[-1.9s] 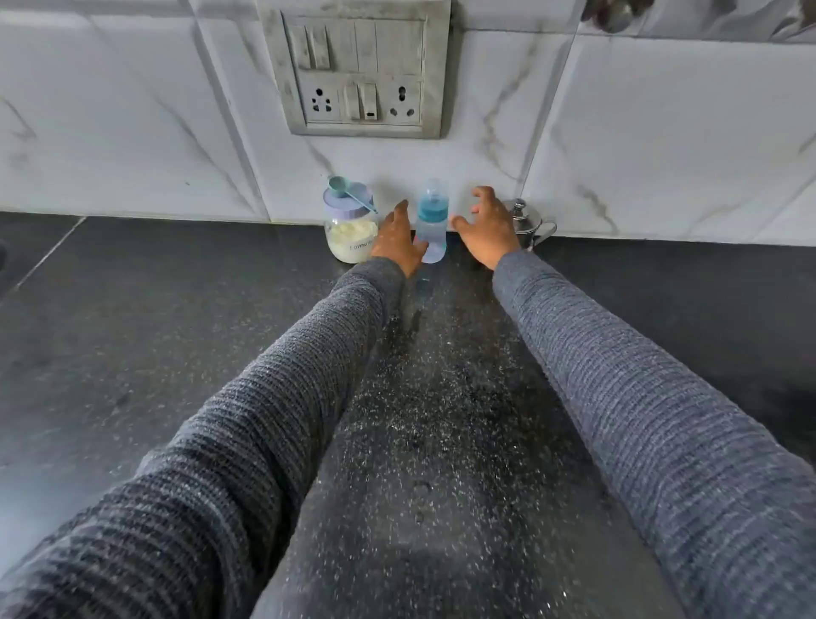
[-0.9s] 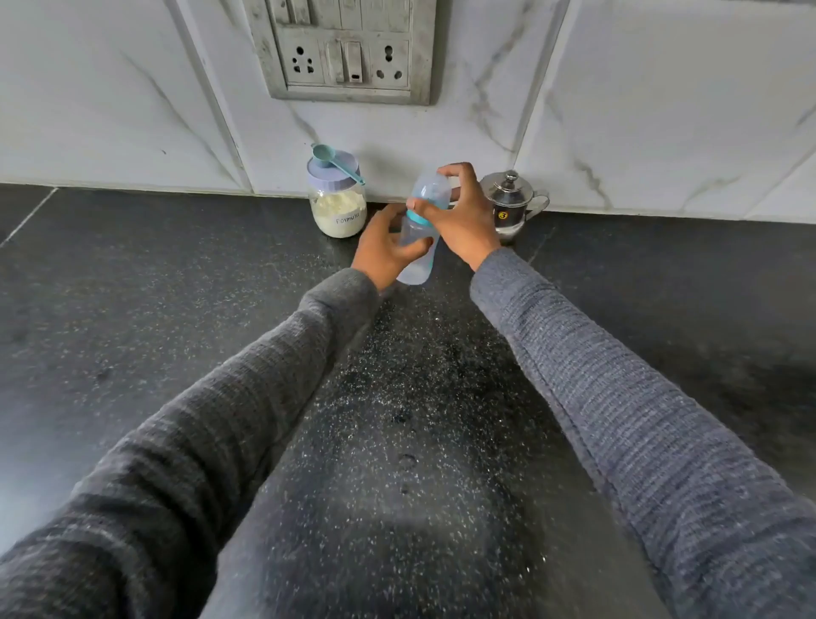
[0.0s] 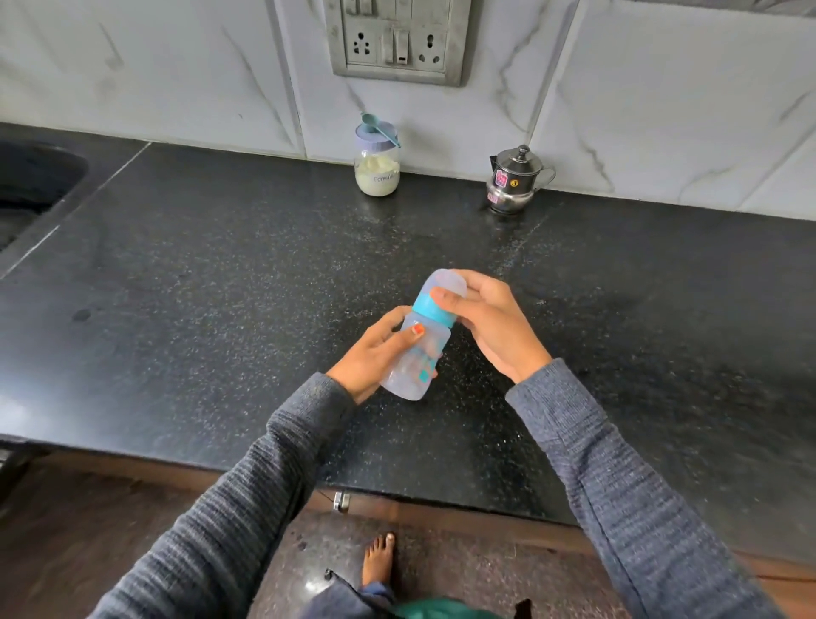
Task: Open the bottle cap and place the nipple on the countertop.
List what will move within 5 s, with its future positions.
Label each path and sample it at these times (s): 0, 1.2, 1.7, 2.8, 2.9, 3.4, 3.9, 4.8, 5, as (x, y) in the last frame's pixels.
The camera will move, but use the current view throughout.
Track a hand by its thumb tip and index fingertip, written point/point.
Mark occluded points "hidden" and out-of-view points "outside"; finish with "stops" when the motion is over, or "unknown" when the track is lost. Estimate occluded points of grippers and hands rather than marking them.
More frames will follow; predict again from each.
translucent baby bottle: (416, 357) (394, 349) (395, 341) (405, 332) (405, 332) (412, 315) (395, 326) (406, 317) (412, 313)
clear dome bottle cap: (444, 287) (453, 280) (470, 327) hidden hidden (470, 341) stops
nipple with teal ring: (433, 310) (416, 306) (408, 294) (419, 288) (420, 288) (429, 272) (413, 278) (421, 280) (424, 272)
left hand: (423, 327)/(435, 323) (427, 321)/(419, 317) (412, 309)/(403, 304) (428, 342)/(429, 313) (430, 344)/(434, 314) (436, 329)/(428, 293) (420, 341)/(426, 324) (436, 330)/(424, 292) (435, 319)/(422, 289)
right hand: (434, 292)/(430, 283) (435, 281)/(454, 255) (460, 336)/(485, 288) (396, 284)/(432, 304) (396, 284)/(432, 304) (398, 260)/(430, 275) (382, 274)/(421, 294) (415, 294)/(421, 266) (411, 280)/(423, 266)

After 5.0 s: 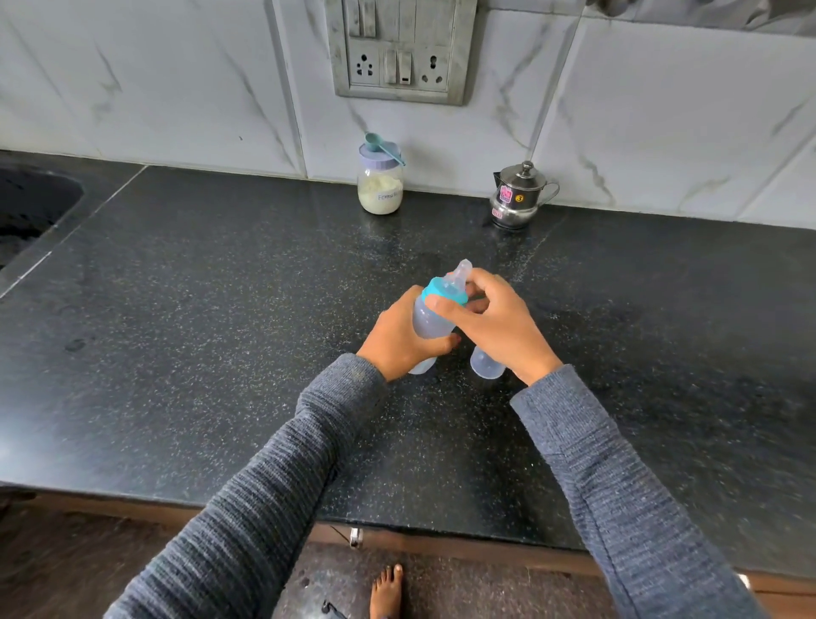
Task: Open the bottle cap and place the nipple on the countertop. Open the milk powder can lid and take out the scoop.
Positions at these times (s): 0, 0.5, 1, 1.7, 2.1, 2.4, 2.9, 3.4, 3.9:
translucent baby bottle: (430, 332) (429, 331) (429, 330) (427, 328) (441, 304) stops
nipple with teal ring: (446, 290) (447, 293) (442, 290) (466, 277) (496, 294) (498, 305) (491, 315) stops
left hand: (454, 337)/(438, 307) (463, 342)/(444, 306) (459, 334)/(438, 305) (454, 341)/(429, 301) (456, 317)/(438, 278) (457, 319)/(444, 285) (452, 344)/(434, 287) (404, 339)/(381, 285) (360, 292)/(330, 246)
right hand: (431, 298)/(441, 283) (439, 308)/(440, 288) (436, 308)/(448, 261) (457, 293)/(461, 260) (487, 303)/(506, 269) (497, 322)/(507, 275) (519, 326)/(517, 269) (500, 287)/(493, 249) (450, 237)/(448, 203)

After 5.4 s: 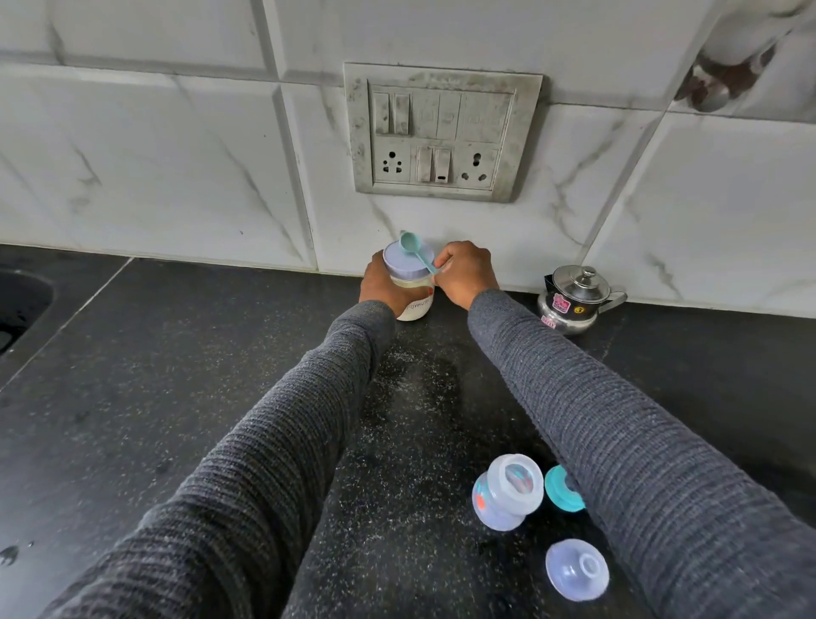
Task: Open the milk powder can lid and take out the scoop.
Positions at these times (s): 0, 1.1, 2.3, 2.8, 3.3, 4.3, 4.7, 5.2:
milk powder jar: (411, 292) outside outside outside outside outside outside outside
lavender jar lid: (408, 259) outside outside outside outside outside outside outside
light teal scoop: (418, 253) (443, 568) hidden hidden hidden hidden hidden outside
left hand: (431, 291)/(390, 258) outside/(293, 517) outside outside outside outside outside outside
right hand: (442, 279)/(436, 270) (467, 555)/(457, 537) outside outside outside outside outside outside/(423, 618)

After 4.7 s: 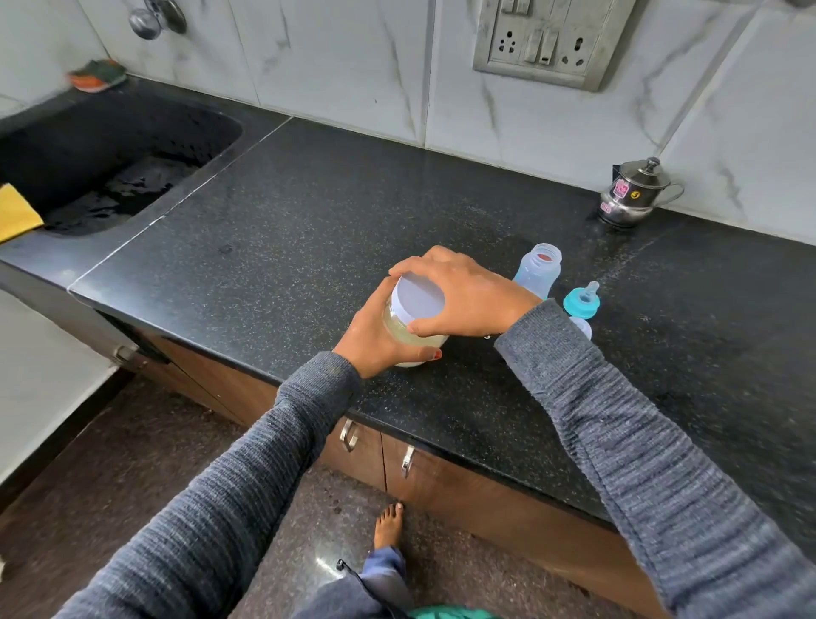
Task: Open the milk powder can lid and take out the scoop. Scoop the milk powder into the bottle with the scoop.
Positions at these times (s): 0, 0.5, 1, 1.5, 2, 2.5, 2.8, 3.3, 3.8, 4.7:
milk powder jar: (414, 336) (387, 308) (372, 287) (389, 276) (415, 277) (428, 271) stops
lavender jar lid: (418, 297) (469, 266) (439, 345) stops
light teal scoop: hidden (476, 303) (476, 303) (458, 300) (456, 218) (444, 239) (441, 249) (438, 246) (432, 243) (427, 250)
left hand: (442, 353)/(416, 276) (410, 334)/(387, 270) (402, 312)/(366, 250) (412, 314)/(377, 240) (434, 311)/(405, 239) (449, 302)/(422, 230) (450, 300)/(425, 230) (452, 305)/(426, 235) stops
right hand: (411, 322)/(390, 269) (450, 292)/(470, 244) (439, 364)/(453, 349) (481, 317)/(482, 316) (479, 245)/(470, 235) (455, 276)/(452, 278) (448, 286)/(442, 282) (448, 281)/(444, 271) (443, 280)/(439, 280) (437, 281)/(430, 279)

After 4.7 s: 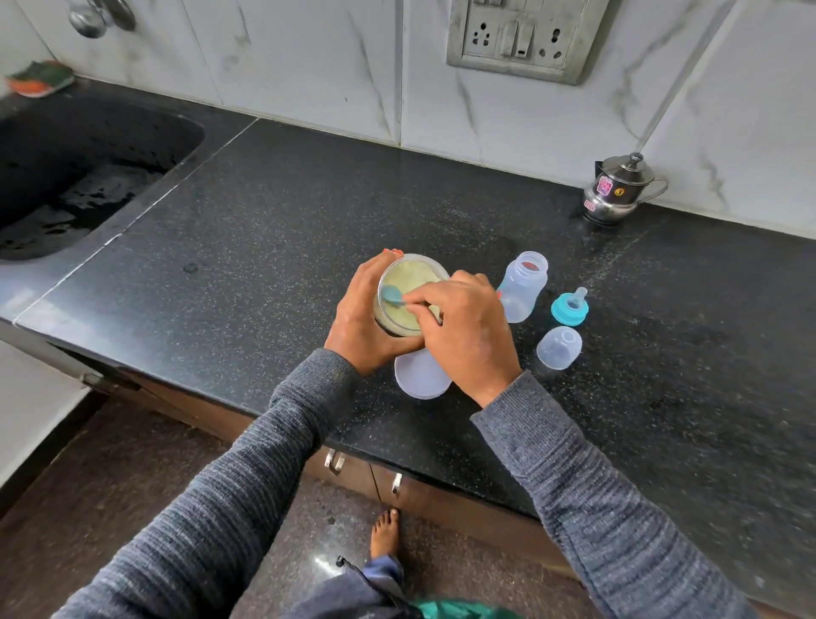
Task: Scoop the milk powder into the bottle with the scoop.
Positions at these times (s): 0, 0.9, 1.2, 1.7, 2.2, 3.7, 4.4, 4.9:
light teal scoop: (398, 296) (412, 305) (412, 303) (425, 310) (416, 305) (434, 311) (442, 307) (431, 312)
left hand: (434, 327)/(396, 253) (440, 334)/(408, 258) (426, 335)/(394, 255) (418, 339)/(380, 259) (418, 337)/(382, 260) (431, 328)/(402, 252) (438, 326)/(406, 252) (438, 322)/(404, 248)
right hand: (416, 303)/(409, 301) (427, 303)/(427, 294) (442, 306)/(440, 297) (447, 309)/(448, 302) (449, 313)/(446, 308) (461, 319)/(458, 317) (465, 324)/(462, 321) (457, 323)/(456, 320)

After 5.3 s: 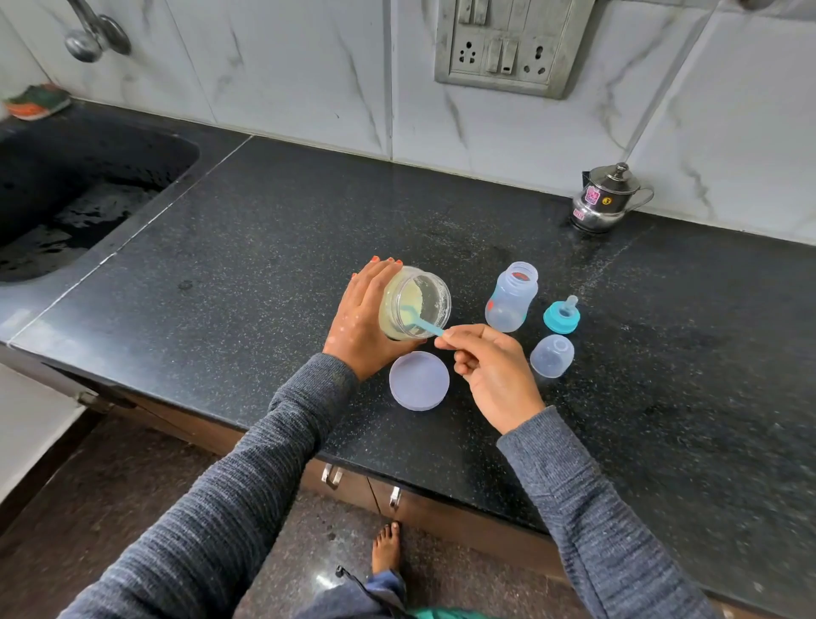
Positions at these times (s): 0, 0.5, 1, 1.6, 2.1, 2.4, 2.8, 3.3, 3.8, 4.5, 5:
translucent baby bottle: (511, 297) (511, 297) (511, 297) (511, 297) (511, 297) (511, 297) (515, 295) (504, 308) (494, 315) (502, 318) (505, 316)
milk powder jar: (413, 304) (416, 303) (415, 289) (420, 270) stops
light teal scoop: (421, 323) (437, 311) (445, 285) (460, 262) (489, 279) (539, 285) (576, 278) (555, 273) (544, 280) (549, 281) (554, 278)
left hand: (431, 333)/(396, 261) (435, 330)/(398, 261) (441, 324)/(403, 257) (443, 296)/(399, 252) (453, 324)/(433, 311) (503, 333)/(481, 286) (529, 314)/(506, 268) (524, 321)/(506, 276) (513, 326)/(500, 280) (523, 328)/(508, 281) (525, 327)/(512, 279)
right hand: (447, 335)/(445, 332) (462, 331)/(460, 327) (471, 304)/(466, 300) (481, 281)/(478, 274) (512, 301)/(510, 293) (561, 307)/(554, 302) (599, 303)/(595, 292) (582, 294)/(588, 273) (569, 299)/(597, 250) (580, 303)/(582, 274) (583, 298)/(585, 265)

